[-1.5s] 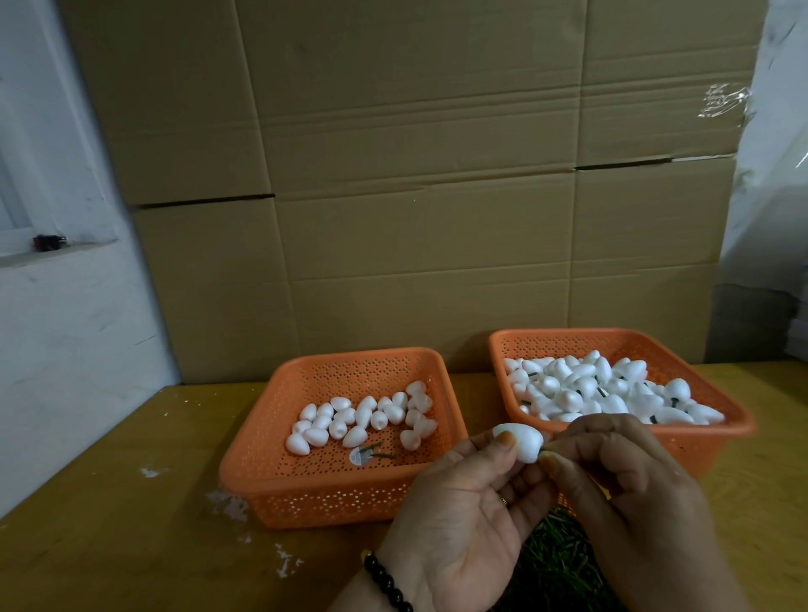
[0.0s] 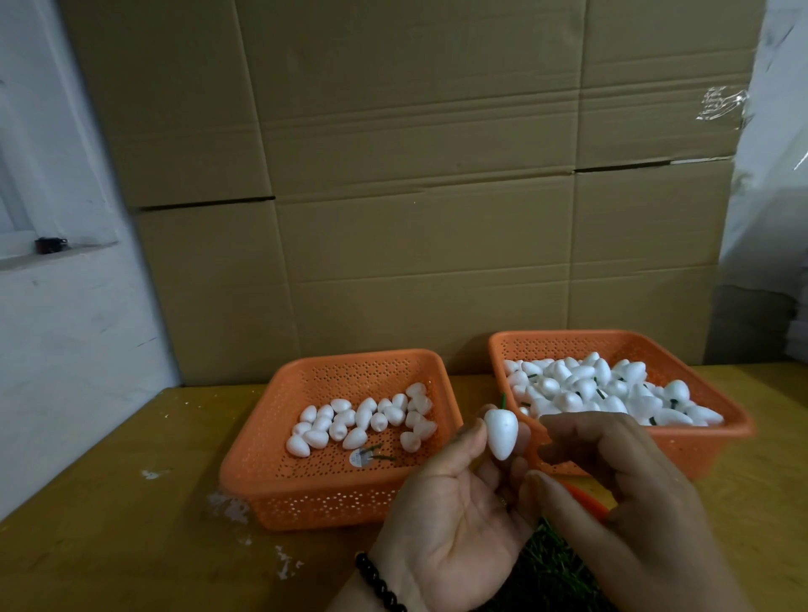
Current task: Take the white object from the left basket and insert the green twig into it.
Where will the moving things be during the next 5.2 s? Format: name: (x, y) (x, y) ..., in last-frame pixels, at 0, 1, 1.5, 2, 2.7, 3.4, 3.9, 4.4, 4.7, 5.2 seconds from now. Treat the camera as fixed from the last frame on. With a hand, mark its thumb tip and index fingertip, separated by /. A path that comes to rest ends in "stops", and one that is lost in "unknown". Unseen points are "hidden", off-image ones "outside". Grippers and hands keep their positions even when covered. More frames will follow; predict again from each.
white foam bud: (501, 433) (527, 457) (527, 457) (531, 457) (700, 379) hidden hidden hidden hidden hidden
white foam bud: (410, 440) (410, 440) (410, 440) (410, 440) (410, 440) (410, 440) (410, 440) (418, 420) (422, 410) (427, 395)
left hand: (500, 431)/(528, 422) (533, 456)/(543, 436) (538, 465)/(542, 434) (562, 510)/(543, 440) (519, 460)/(511, 435) (530, 468)/(524, 445) (425, 396)/(434, 385) (413, 442)/(426, 423) (414, 443)/(421, 426) (430, 406)/(437, 394)
right hand: (527, 481)/(543, 426) (509, 516)/(523, 407) (519, 513)/(543, 387) (511, 491)/(526, 432) (684, 390)/(702, 354) (693, 419)/(691, 416) (595, 448)/(576, 419) (494, 598)/(456, 539) (491, 598)/(465, 562) (489, 566)/(479, 547)

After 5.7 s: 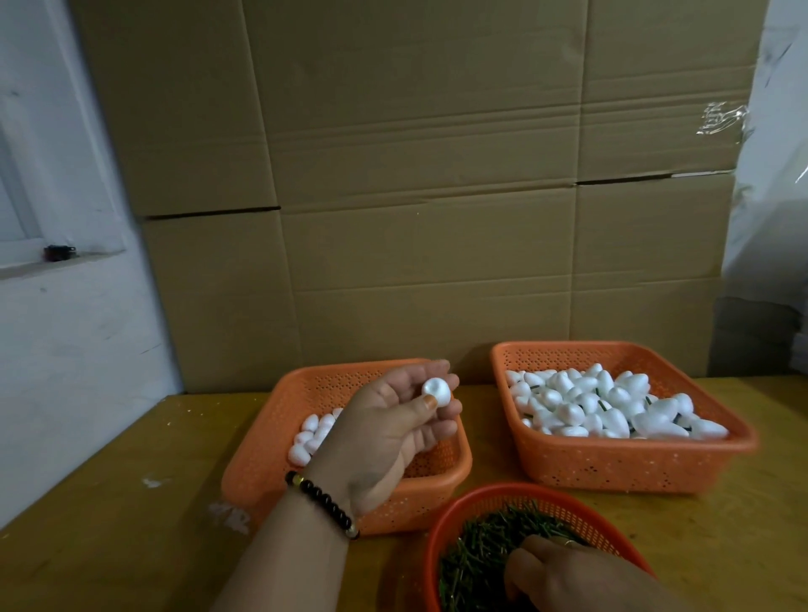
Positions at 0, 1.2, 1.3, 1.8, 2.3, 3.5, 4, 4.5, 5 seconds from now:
white foam bud: (436, 392) (434, 404) (432, 407) (440, 409) (448, 411) (425, 396) (421, 401) (431, 408) (471, 427)
left hand: (437, 401)/(449, 371) (432, 384)/(457, 367) (430, 374)/(459, 377) (430, 387)/(458, 395) (454, 415)/(467, 389) (422, 377)/(453, 386) (417, 379)/(454, 391) (428, 388)/(461, 399) (468, 414)/(496, 427)
right hand: (490, 571)/(481, 558) (486, 568)/(473, 551) (486, 568)/(475, 551) (485, 570)/(476, 555) (487, 570)/(477, 543) (502, 556)/(476, 526) (510, 560)/(494, 545) (537, 506)/(524, 498) (537, 489)/(531, 448)

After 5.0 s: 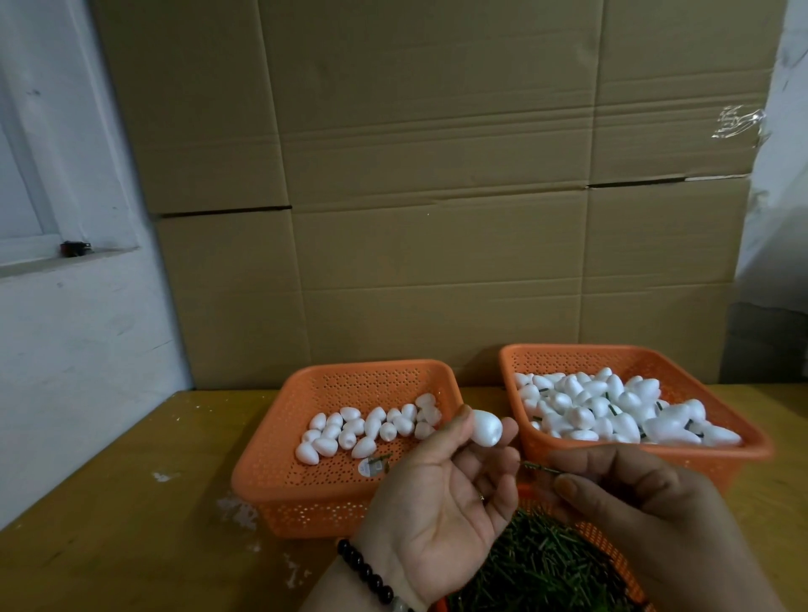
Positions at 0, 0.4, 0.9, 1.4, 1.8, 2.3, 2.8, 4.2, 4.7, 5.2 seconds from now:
white foam bud: (485, 428) (509, 442) (529, 454) (535, 457) (535, 461) (536, 463) (532, 456) (516, 438) (514, 439) (530, 450)
green twig: (540, 468) (544, 463) (550, 466) (551, 472) (552, 474) (552, 474) (550, 466) (521, 421) (511, 408) (541, 431)
left hand: (480, 415)/(508, 428) (505, 431)/(534, 448) (524, 448)/(558, 462) (538, 460)/(562, 464) (540, 462)/(555, 460) (542, 462)/(559, 462) (536, 454)/(566, 464) (513, 445)/(554, 452) (533, 470)/(552, 441) (557, 500)/(524, 444)
right hand: (549, 492)/(543, 450) (571, 479)/(559, 472) (568, 474)/(555, 474) (567, 473)/(556, 477) (565, 480)/(561, 479) (562, 480)/(558, 477) (557, 484)/(557, 470) (553, 492)/(562, 444) (537, 495)/(548, 448) (544, 457)/(520, 432)

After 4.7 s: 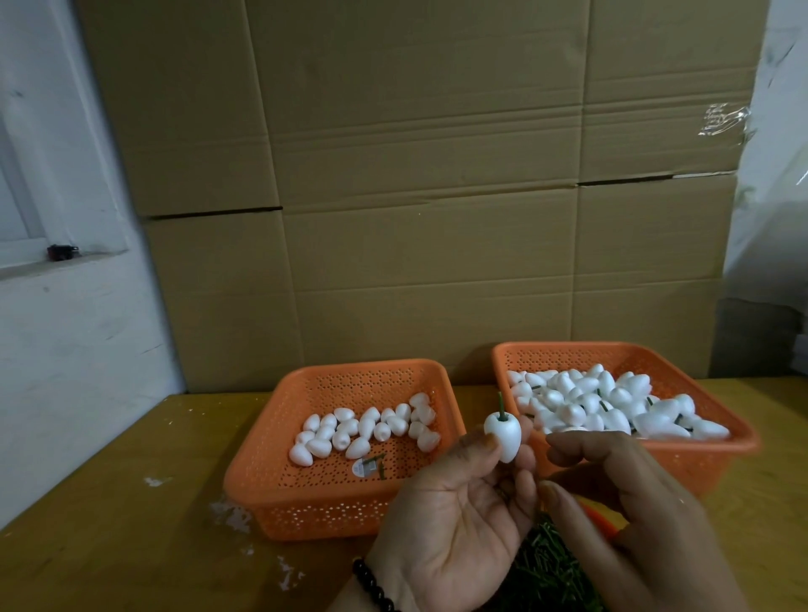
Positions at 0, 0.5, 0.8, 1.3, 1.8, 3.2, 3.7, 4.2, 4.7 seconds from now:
white foam bud: (502, 437) (518, 447) (542, 462) (555, 465) (545, 449) (674, 411) (687, 413) stops
green twig: (501, 406) (531, 428) (555, 446) (565, 458) (545, 433) hidden hidden hidden hidden
left hand: (523, 468)/(543, 438) (547, 497)/(514, 442) (566, 520)/(547, 452) (576, 527)/(555, 460) (558, 483)/(549, 434) (554, 495)/(550, 478) (554, 496)/(551, 479) (503, 455)/(504, 431) (367, 428)/(373, 409)
right hand: (527, 492)/(538, 445) (535, 455)/(511, 430) (578, 456)/(559, 406) (579, 461)/(567, 451) (564, 465)/(568, 420) (666, 423)/(678, 410) (685, 435)/(701, 418) (529, 528)/(519, 491) (486, 607)/(466, 550)

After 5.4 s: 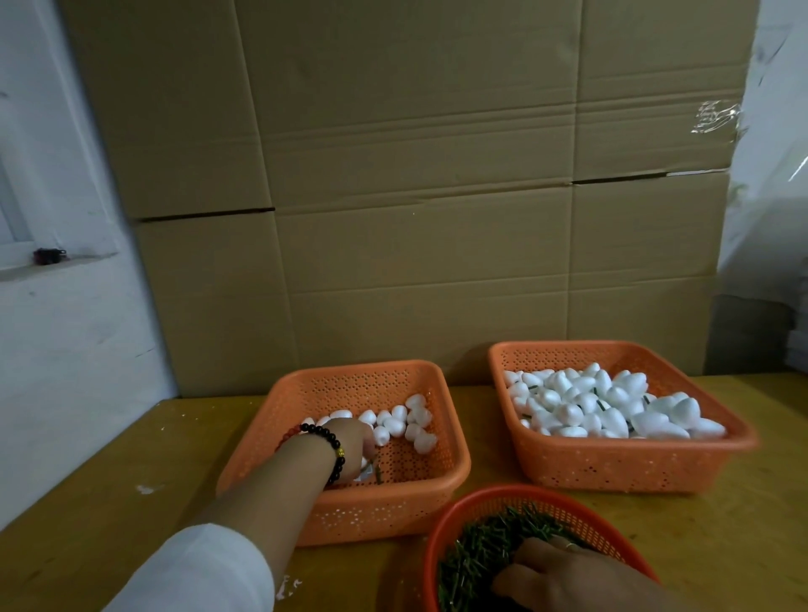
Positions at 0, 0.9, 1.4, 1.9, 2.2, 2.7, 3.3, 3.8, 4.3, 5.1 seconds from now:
white foam bud: hidden (446, 429) (537, 498) (522, 477) (490, 450) (445, 418) hidden hidden hidden (461, 423)
left hand: (364, 449)/(376, 421) (450, 448)/(453, 427) (543, 518)/(558, 436) (530, 499)/(547, 454) (500, 476)/(505, 439) (463, 436)/(475, 387) unknown
right hand: (486, 600)/(465, 566) (485, 591)/(462, 563) (476, 493)/(447, 492) (515, 570)/(488, 554) (485, 595)/(455, 565) (488, 592)/(456, 560) unknown

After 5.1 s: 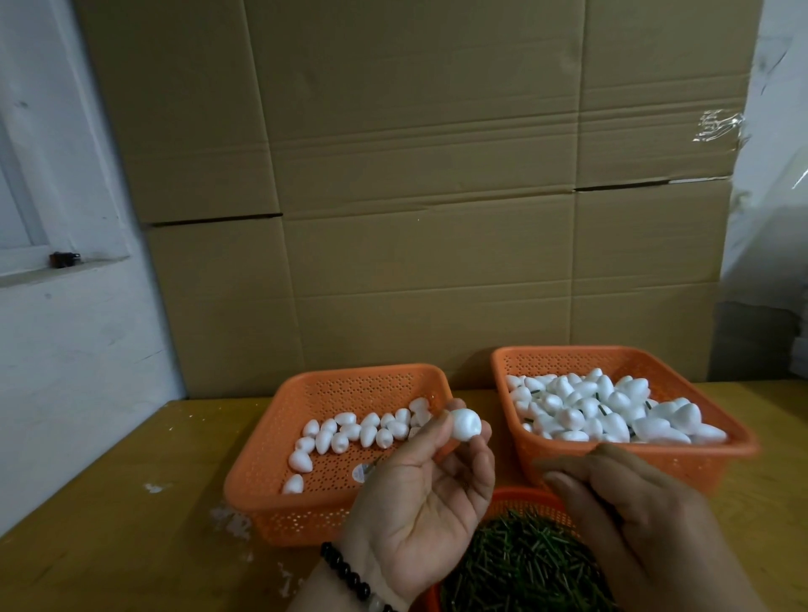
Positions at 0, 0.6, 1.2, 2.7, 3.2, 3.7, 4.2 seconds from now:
white foam bud: (463, 424) (497, 444) (511, 454) (519, 461) stops
left hand: (464, 423)/(483, 409) (510, 456)/(530, 443) (526, 467)/(534, 449) (539, 477)/(538, 453) (536, 477)/(537, 451) (535, 472)/(540, 453) (539, 477)/(545, 454)
right hand: (552, 483)/(523, 469) (549, 484)/(544, 468) (564, 469)/(553, 463) (560, 475)/(546, 469) (556, 478)/(543, 467) (555, 484)/(549, 471) (554, 481)/(554, 479)

